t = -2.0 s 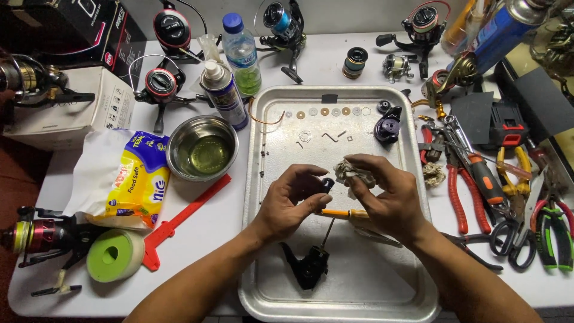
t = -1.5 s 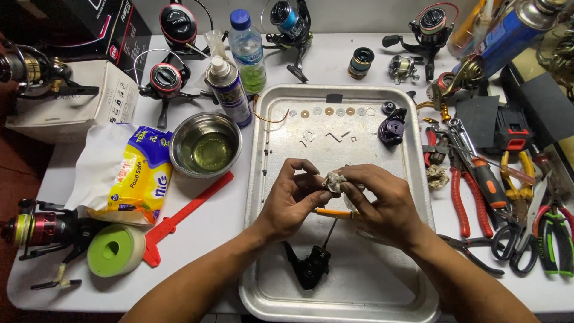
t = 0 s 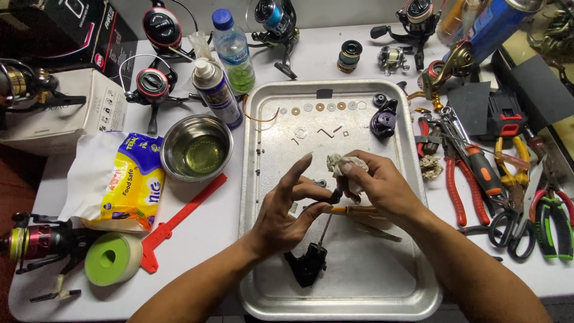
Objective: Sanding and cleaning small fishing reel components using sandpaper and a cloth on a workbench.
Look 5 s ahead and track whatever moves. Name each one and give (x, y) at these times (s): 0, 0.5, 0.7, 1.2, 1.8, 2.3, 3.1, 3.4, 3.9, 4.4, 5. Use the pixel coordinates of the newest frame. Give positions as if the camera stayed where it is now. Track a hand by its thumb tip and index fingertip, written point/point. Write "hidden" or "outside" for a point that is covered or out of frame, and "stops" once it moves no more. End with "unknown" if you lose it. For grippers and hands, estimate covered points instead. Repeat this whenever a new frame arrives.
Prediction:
small dark curved reel part: (334, 196) (326, 189) (330, 191) (320, 193) (321, 188) (317, 179) (312, 174) (314, 178) (324, 182) (321, 173) (329, 174)
crumpled dirty white cloth: (345, 167) (321, 174) (326, 175) (316, 168) (326, 168) (345, 171) (367, 169) (346, 188) (355, 182) (364, 177) (346, 192)
left hand: (327, 205)/(308, 154) (320, 195)/(299, 144) (325, 199)/(305, 147) (317, 186)/(302, 148) (316, 186)/(311, 150) (315, 184)/(316, 154) (312, 178)/(301, 168) (316, 185)/(303, 175) (317, 191)/(317, 177) (321, 188)/(320, 176) (322, 190)/(325, 181)
right hand: (343, 169)/(334, 173) (334, 183)/(315, 165) (335, 183)/(320, 172) (331, 182)/(312, 169) (331, 185)/(318, 168) (336, 173)/(333, 162) (361, 160)/(360, 160) (331, 184)/(333, 184) (342, 170)/(339, 170) (358, 150)/(351, 159) (333, 182)/(337, 176)

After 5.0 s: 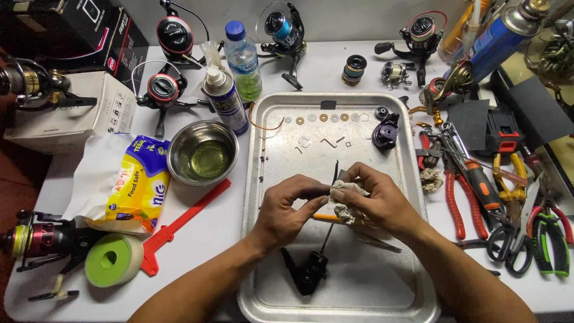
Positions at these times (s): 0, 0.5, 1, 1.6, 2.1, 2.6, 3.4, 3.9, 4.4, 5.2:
small dark curved reel part: (334, 182) (338, 196) (337, 196) (335, 195) (329, 190) (327, 202) (333, 196) (327, 202) (336, 192) (331, 188)
crumpled dirty white cloth: (349, 201) (356, 193) (352, 191) (353, 189) (352, 194) (343, 208) (364, 199) (342, 210) (364, 202) (364, 173)
right hand: (337, 190)/(340, 184) (339, 186)/(338, 185) (343, 177)/(341, 193) (350, 173)/(345, 192) (342, 186)/(338, 181) (335, 208)/(340, 200) (356, 185)/(353, 170) (338, 199)/(340, 189) (360, 175)/(357, 188) (366, 155)/(355, 175)

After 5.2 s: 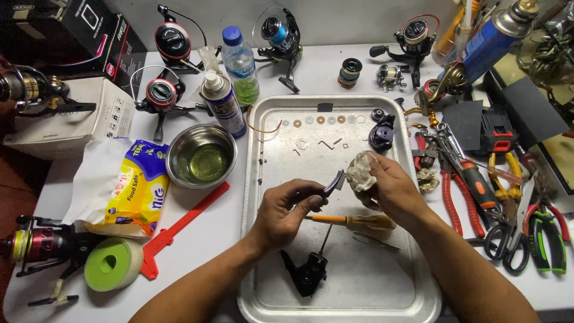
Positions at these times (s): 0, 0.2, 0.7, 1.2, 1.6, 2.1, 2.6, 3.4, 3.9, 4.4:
small dark curved reel part: (328, 189) (321, 181) (328, 202) (329, 189) (330, 194) (327, 199) (320, 185) (309, 193) (312, 200) hidden
crumpled dirty white cloth: (361, 174) (358, 177) (341, 209) (354, 181) (348, 195) (335, 200) (340, 184) (332, 191) stops
left hand: (322, 198)/(328, 192) (312, 189)/(320, 183) (321, 200)/(329, 193) (318, 198)/(324, 189) (325, 204)/(325, 193) (324, 200)/(324, 190) (320, 193)/(315, 176) (322, 197)/(317, 185) (326, 205)/(325, 193) (322, 199)/(320, 187)
right hand: (363, 156)/(352, 176) (362, 160)/(356, 161) (336, 199)/(335, 190) (351, 168)/(338, 172) (344, 182)/(344, 173) (335, 190)/(326, 179) (344, 181)/(338, 177) (335, 202)/(322, 195) (332, 197)/(328, 196) (333, 210)/(325, 200)

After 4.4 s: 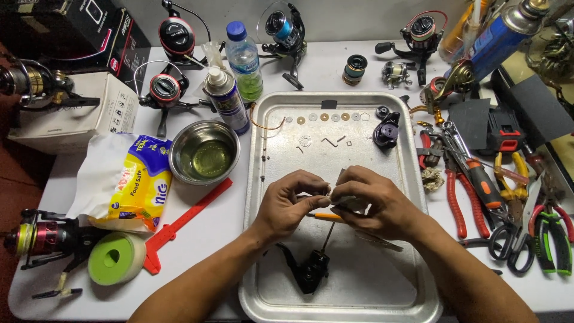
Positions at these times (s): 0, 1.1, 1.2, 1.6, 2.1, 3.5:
small dark curved reel part: hidden (325, 203) (330, 207) (330, 210) (335, 207) (311, 199)
crumpled dirty white cloth: (335, 194) (362, 191) (346, 197) (347, 197) (357, 187) (355, 179)
left hand: (325, 197)/(323, 185) (319, 186)/(321, 172) (323, 192)/(325, 177) (326, 192)/(332, 184) (327, 195)/(331, 185) (315, 186)/(322, 175)
right hand: (336, 209)/(328, 198) (351, 198)/(344, 192) (342, 203)/(337, 195) (336, 199)/(332, 181) (342, 189)/(347, 184) (353, 175)/(350, 166)

